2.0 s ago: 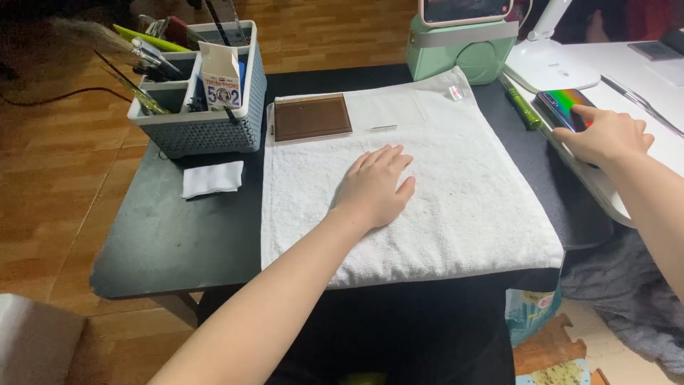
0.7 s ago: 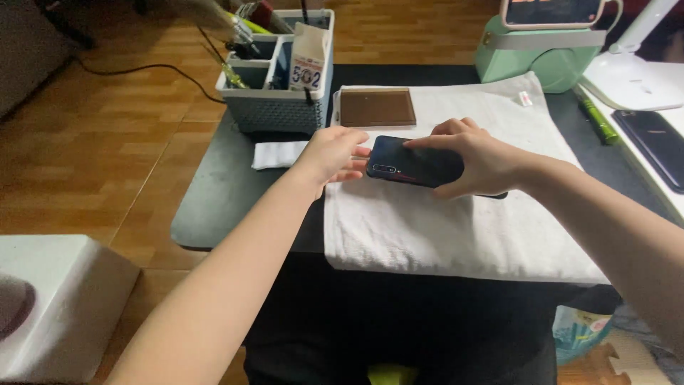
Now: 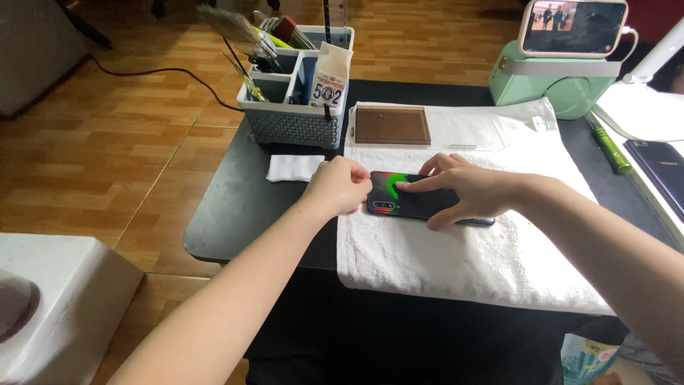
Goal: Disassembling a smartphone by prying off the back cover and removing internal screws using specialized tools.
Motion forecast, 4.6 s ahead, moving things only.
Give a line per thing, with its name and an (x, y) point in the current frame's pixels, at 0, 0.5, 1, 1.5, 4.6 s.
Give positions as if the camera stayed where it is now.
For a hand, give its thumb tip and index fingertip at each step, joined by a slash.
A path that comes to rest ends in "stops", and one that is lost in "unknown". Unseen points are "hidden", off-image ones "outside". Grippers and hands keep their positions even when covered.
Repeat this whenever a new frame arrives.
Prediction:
left hand: (364, 186)/(366, 181) (362, 171)/(366, 169) (251, 67)/(245, 60) (253, 60)/(249, 59) outside
right hand: (427, 231)/(405, 190) (407, 194)/(399, 188) (421, 192)/(401, 189) (425, 195)/(401, 190) (501, 103)/(502, 108)

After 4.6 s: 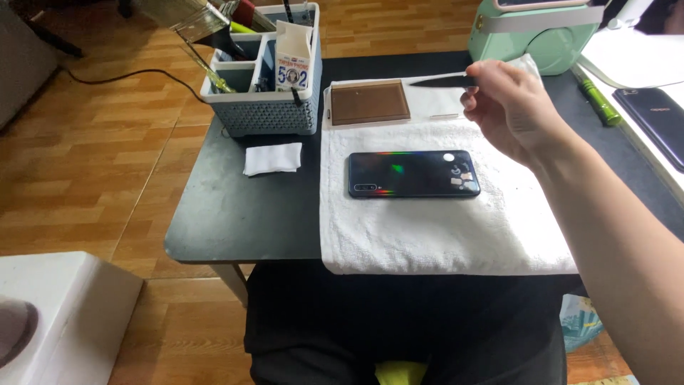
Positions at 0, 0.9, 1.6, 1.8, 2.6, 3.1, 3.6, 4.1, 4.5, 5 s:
dark iridescent smartphone with stickers: (414, 174) (414, 174) (408, 178) (409, 179) (399, 177) (388, 180) (388, 180) (388, 181) (395, 180) (405, 179)
black knife-shaped pry tool: (462, 81) (431, 122) (419, 122) (421, 127) (410, 126) (401, 129) (401, 128) (401, 128) (412, 127) (431, 127)
left hand: outside (391, 139)/(391, 138) (367, 179)/(352, 155) (372, 185)/(354, 163) (379, 184)/(371, 149) (383, 177)/(381, 154) (382, 177)/(380, 153) stops
right hand: (470, 68)/(472, 74) (428, 117)/(432, 106) (424, 121)/(416, 117) (427, 126)/(411, 118) (417, 131)/(386, 131) (404, 139)/(369, 139) (399, 137)/(369, 136) (398, 136)/(369, 135) (407, 134)/(379, 134) (427, 137)/(398, 132)

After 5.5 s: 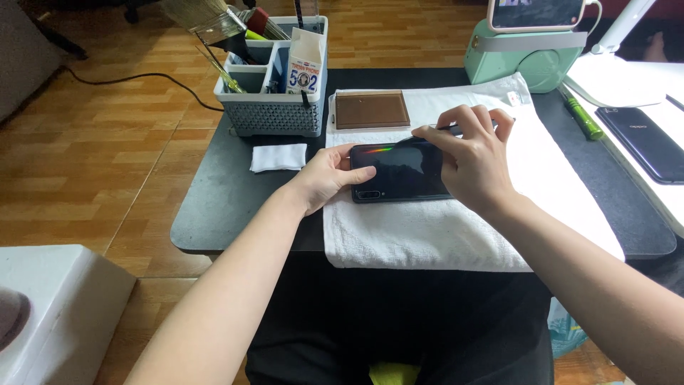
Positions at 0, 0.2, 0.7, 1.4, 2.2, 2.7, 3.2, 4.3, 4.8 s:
black knife-shaped pry tool: (449, 130) (456, 131) (476, 129) (510, 128) (490, 127) (497, 129) (514, 130) (540, 146) (525, 174)
left hand: (383, 171)/(384, 150) (381, 170)/(382, 148) (379, 171)/(381, 150) (375, 171)/(380, 153) (382, 170)/(386, 152) (382, 171)/(385, 150) (383, 172)/(385, 151) (378, 167)/(379, 166) (386, 167)/(352, 149)
right hand: (447, 141)/(420, 133) (453, 140)/(426, 133) (474, 144)/(445, 132) (520, 137)/(480, 129) (486, 139)/(457, 131) (493, 141)/(463, 131) (513, 142)/(483, 132) (551, 148)/(533, 132) (525, 164)/(504, 141)

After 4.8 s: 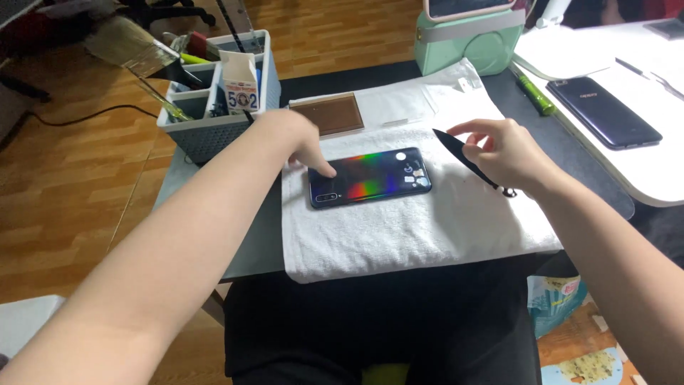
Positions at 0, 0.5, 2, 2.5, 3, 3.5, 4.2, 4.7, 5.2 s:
black knife-shaped pry tool: (472, 163) (463, 153) (461, 134) (462, 139) (448, 145) (443, 141) stops
left hand: (338, 175)/(305, 160) (403, 170)/(389, 161) (409, 163)/(403, 146) (409, 159)/(407, 149) (405, 154)/(400, 143) (399, 149)/(396, 140) (395, 139)/(389, 131) stops
right hand: (470, 153)/(449, 132) (472, 150)/(452, 141) (474, 132)/(445, 127) (475, 136)/(448, 131) (463, 144)/(437, 133) (458, 141)/(431, 127) (453, 143)/(428, 127) stops

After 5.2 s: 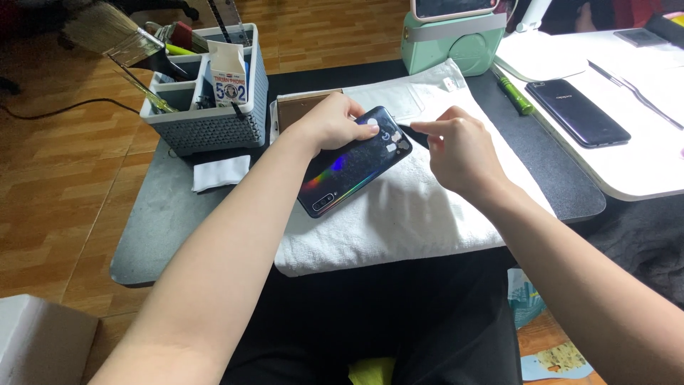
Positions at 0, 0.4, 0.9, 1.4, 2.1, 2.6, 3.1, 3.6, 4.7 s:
dark iridescent smartphone with stickers: (353, 161) (349, 162) (349, 163) (350, 162) (350, 162) (350, 162) (349, 162) (341, 162) (336, 163)
left hand: (380, 130)/(374, 126) (374, 130)/(370, 125) (376, 130)/(370, 125) (376, 130)/(370, 126) (373, 130)/(366, 127) (375, 131)/(368, 127) (371, 129)/(364, 127) (361, 127)/(356, 126) (351, 125)/(347, 127)

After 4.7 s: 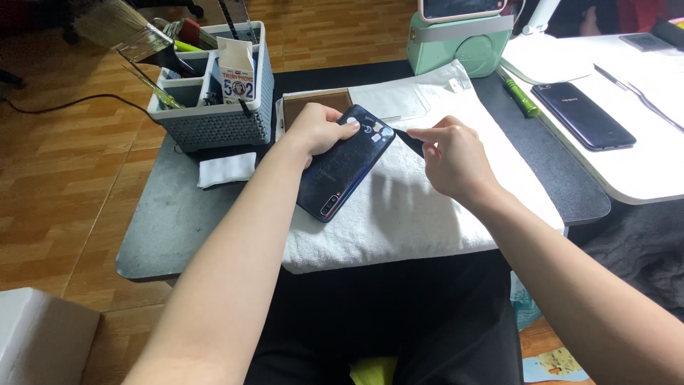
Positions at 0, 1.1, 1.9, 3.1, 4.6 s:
dark iridescent smartphone with stickers: (342, 163) (342, 163) (348, 156) (346, 140) (348, 133)
black knife-shaped pry tool: (420, 149) (411, 161) (401, 167) (409, 186) (420, 171)
left hand: (357, 125)/(353, 127) (349, 125)/(345, 127) (347, 115)/(341, 121) (328, 104)/(322, 112) (308, 117)/(301, 131)
right hand: (432, 147)/(411, 132) (419, 152)/(406, 132) (403, 160)/(390, 134) (407, 172)/(392, 152) (422, 159)/(418, 150)

